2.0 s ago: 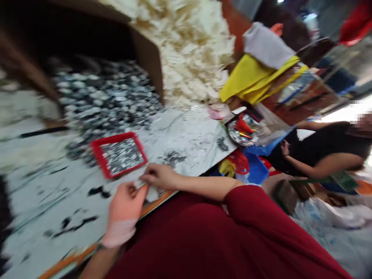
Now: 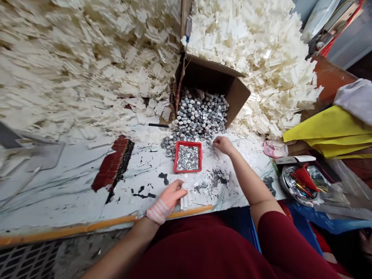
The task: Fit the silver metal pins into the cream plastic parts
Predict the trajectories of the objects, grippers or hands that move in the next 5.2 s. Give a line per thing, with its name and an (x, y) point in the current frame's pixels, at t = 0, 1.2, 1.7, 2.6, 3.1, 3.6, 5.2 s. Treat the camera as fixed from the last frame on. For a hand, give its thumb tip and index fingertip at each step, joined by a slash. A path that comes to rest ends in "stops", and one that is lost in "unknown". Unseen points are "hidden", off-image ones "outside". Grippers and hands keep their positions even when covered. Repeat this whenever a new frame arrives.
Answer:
cream plastic housing: (184, 199) (193, 182) (192, 185) (170, 188) (185, 190) (190, 192) (185, 185)
cream plastic cover: hidden hidden hidden hidden (198, 173) (194, 185) (182, 178)
left hand: (189, 192)/(186, 187) (196, 180)/(192, 176) (196, 180)/(193, 176) (170, 182)/(167, 180) (187, 184)/(184, 180) (191, 184)/(186, 181) (184, 178)/(184, 173)
right hand: (212, 145)/(211, 146) (208, 161)/(206, 159) (203, 178)/(201, 177) unknown

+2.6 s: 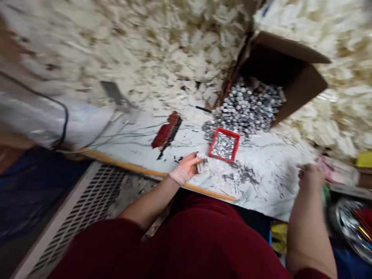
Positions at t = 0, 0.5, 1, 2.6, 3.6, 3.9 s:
cream plastic housing: (202, 167) (214, 174) (218, 176) (216, 168) hidden hidden
cream plastic cover: hidden (231, 163) (223, 172) (216, 162) hidden hidden
left hand: (204, 161)/(201, 159) (218, 168)/(215, 165) (220, 170)/(216, 166) (217, 162)/(217, 158) (174, 136)/(174, 131) (184, 99)/(177, 88)

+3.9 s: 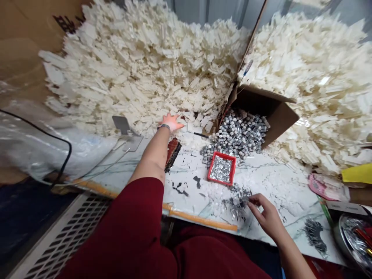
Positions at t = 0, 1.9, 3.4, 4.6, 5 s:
cream plastic housing: hidden (216, 201) (227, 207) (218, 211) (217, 210)
handful of cream plastic parts: (173, 124) (189, 161) stops
left hand: (186, 127)/(179, 118) (219, 204)/(216, 200) (231, 201)/(227, 199) (225, 206)/(219, 202) unknown
right hand: (250, 203)/(249, 200) (248, 188)/(244, 186) (236, 194)/(234, 194) (231, 190)/(232, 186) (249, 173)/(253, 173)

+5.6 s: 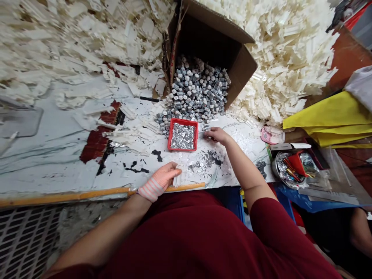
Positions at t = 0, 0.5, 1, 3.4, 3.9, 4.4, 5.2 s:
right hand: (203, 133)/(207, 134) (204, 126)/(207, 127) (204, 139)/(203, 136) (210, 153)/(208, 151) (210, 164)/(204, 162) (193, 140)/(190, 139) (206, 150)/(203, 149)

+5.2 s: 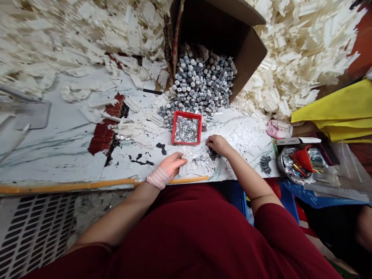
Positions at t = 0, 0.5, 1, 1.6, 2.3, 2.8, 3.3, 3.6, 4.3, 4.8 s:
cream plastic housing: (183, 167) hidden hidden (192, 167) (192, 172) (193, 177) (195, 177) (191, 175) (193, 172) (191, 169)
right hand: (210, 144)/(207, 143) (216, 144)/(214, 142) (207, 144)/(203, 144) (195, 156)/(194, 158) (195, 161)/(196, 164) (198, 166)/(199, 169) (197, 167)/(199, 169) (199, 154)/(201, 156) (198, 163)/(199, 165) (199, 149)/(200, 152)

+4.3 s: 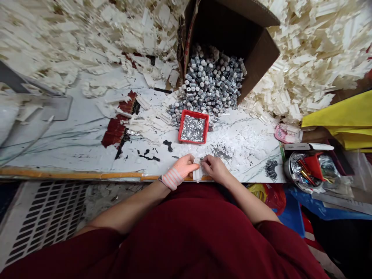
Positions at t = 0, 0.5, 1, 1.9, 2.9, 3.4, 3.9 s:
cream plastic housing: (197, 171) (195, 168) (197, 170) (199, 170) (201, 165) stops
left hand: (200, 166)/(194, 164) (199, 163)/(193, 161) (201, 164)/(196, 162) (204, 164)/(199, 162) (204, 161)/(206, 158) stops
right hand: (202, 162)/(203, 165) (204, 149)/(205, 151) (202, 158)/(203, 160) (232, 140)/(231, 142) (205, 157)/(205, 159) (207, 156)/(207, 159) (203, 157)/(201, 157)

